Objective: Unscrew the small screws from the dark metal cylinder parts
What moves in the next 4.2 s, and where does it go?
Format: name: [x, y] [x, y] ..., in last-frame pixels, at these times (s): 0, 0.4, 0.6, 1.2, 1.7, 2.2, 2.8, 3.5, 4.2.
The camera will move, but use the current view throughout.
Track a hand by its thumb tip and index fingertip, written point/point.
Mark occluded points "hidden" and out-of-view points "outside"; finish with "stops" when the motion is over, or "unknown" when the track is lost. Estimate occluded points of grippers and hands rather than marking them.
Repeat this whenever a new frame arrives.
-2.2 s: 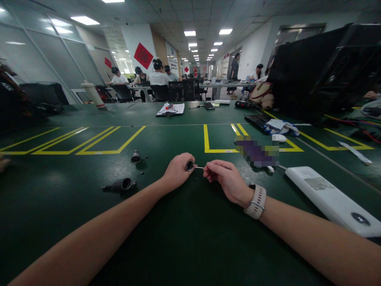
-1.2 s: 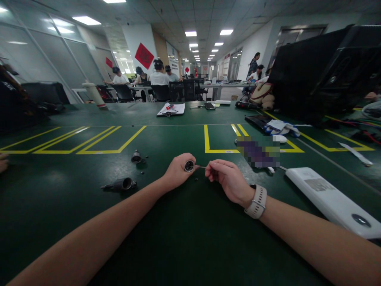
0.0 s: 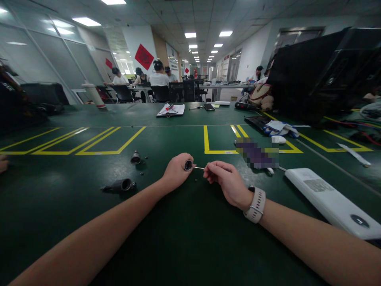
purple-handled screwdriver: [210, 169] [210, 169] [210, 169] [211, 170] [212, 169] [211, 170] [217, 170] [219, 172] [213, 175]
right hand: [207, 165]/[205, 172] [208, 164]/[207, 171] [209, 164]/[206, 171] [208, 165]/[207, 172] [212, 162]/[210, 171] [208, 165]/[205, 173] [212, 165]/[213, 175] [214, 165]/[215, 176] [206, 168]/[205, 178]

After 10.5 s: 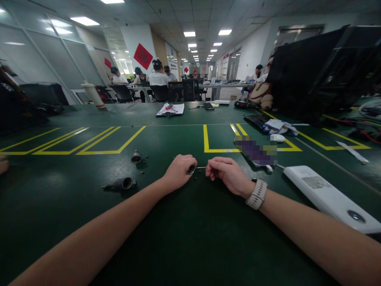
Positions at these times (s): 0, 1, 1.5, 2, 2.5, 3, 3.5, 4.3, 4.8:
dark metal cylinder part: [190, 169] [187, 167] [182, 167] [180, 166] [187, 170] [177, 160] [181, 168] [198, 178] [201, 180]
purple-handled screwdriver: [212, 168] [218, 163] [218, 167] [217, 166] [216, 167] [193, 178] [219, 215] [234, 183] [235, 206]
small dark screw: hidden hidden hidden hidden hidden hidden hidden [211, 200] [207, 187]
left hand: [192, 168]/[194, 170] [191, 167]/[189, 168] [190, 166]/[185, 167] [189, 166]/[185, 167] [194, 171]/[190, 169] [188, 160]/[181, 159] [193, 172]/[186, 165] [201, 187]/[205, 171] [203, 187]/[206, 172]
right hand: [208, 162]/[208, 171] [213, 161]/[213, 166] [211, 168]/[210, 170] [212, 168]/[209, 169] [210, 169]/[208, 168] [195, 182]/[185, 180] [223, 219]/[204, 210] [223, 179]/[226, 192] [223, 207]/[217, 207]

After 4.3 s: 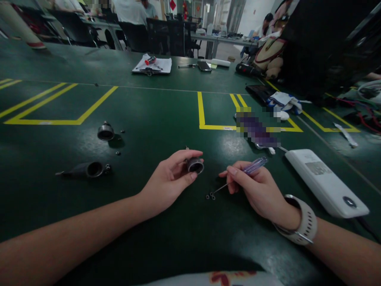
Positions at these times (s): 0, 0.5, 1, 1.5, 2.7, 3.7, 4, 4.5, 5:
purple-handled screwdriver: [241, 174] [245, 208] [233, 207] [227, 213] [241, 175] [228, 208] [228, 213] [227, 216] [232, 211]
small dark screw: [211, 194] [207, 180] hidden hidden hidden hidden hidden hidden hidden
left hand: [198, 177]/[202, 156] [201, 178]/[204, 158] [201, 180]/[206, 163] [198, 176]/[202, 166] [203, 174]/[206, 159] [200, 177]/[203, 165] stops
right hand: [228, 169]/[230, 185] [229, 207]/[222, 209] [219, 206]/[211, 201] [219, 212]/[208, 208] [232, 167]/[234, 185] [218, 205]/[209, 205] [217, 207]/[208, 207] [215, 208]/[208, 207] [221, 209]/[213, 209]

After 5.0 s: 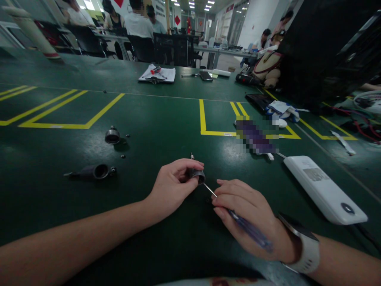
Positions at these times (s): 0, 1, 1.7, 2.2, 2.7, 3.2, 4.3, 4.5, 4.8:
dark metal cylinder part: [196, 176] [200, 167] [204, 171] [202, 177] [200, 177] [201, 180] [188, 158] stops
purple-handled screwdriver: [232, 213] [234, 185] [249, 192] [247, 204] [244, 207] [243, 210] [225, 166] [224, 170] [235, 170]
left hand: [201, 179]/[204, 170] [205, 177]/[203, 159] [206, 179]/[208, 161] [206, 179]/[209, 166] [201, 175]/[208, 164] [202, 178]/[211, 168] [190, 164]/[198, 150] [189, 167]/[199, 151] [189, 167]/[201, 152]
right hand: [221, 211]/[214, 210] [222, 183]/[222, 193] [240, 197]/[226, 190] [235, 208]/[221, 197] [232, 211]/[218, 197] [229, 211]/[215, 199] [214, 164]/[204, 164] [213, 168]/[204, 170] [220, 167]/[210, 170]

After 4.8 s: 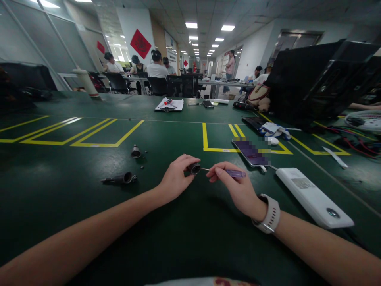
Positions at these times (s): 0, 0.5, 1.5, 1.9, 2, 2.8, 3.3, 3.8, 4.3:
dark metal cylinder part: [194, 168] [194, 168] [195, 170] [195, 170] [195, 169] [191, 158] [191, 162] stops
purple-handled screwdriver: [225, 172] [221, 176] [221, 181] [220, 182] [220, 180] [227, 166] [215, 174] [212, 170] [213, 170]
left hand: [194, 174]/[203, 162] [195, 176]/[200, 163] [198, 168]/[202, 162] [198, 168]/[202, 164] [199, 169]/[201, 163] [202, 161]/[196, 159] [202, 164]/[194, 165] stops
right hand: [215, 170]/[208, 173] [213, 172]/[207, 175] [212, 181]/[204, 180] [212, 182]/[203, 180] [212, 180]/[204, 179] [221, 164]/[220, 165] [208, 175]/[203, 174] [213, 167]/[206, 168] [213, 166]/[208, 169]

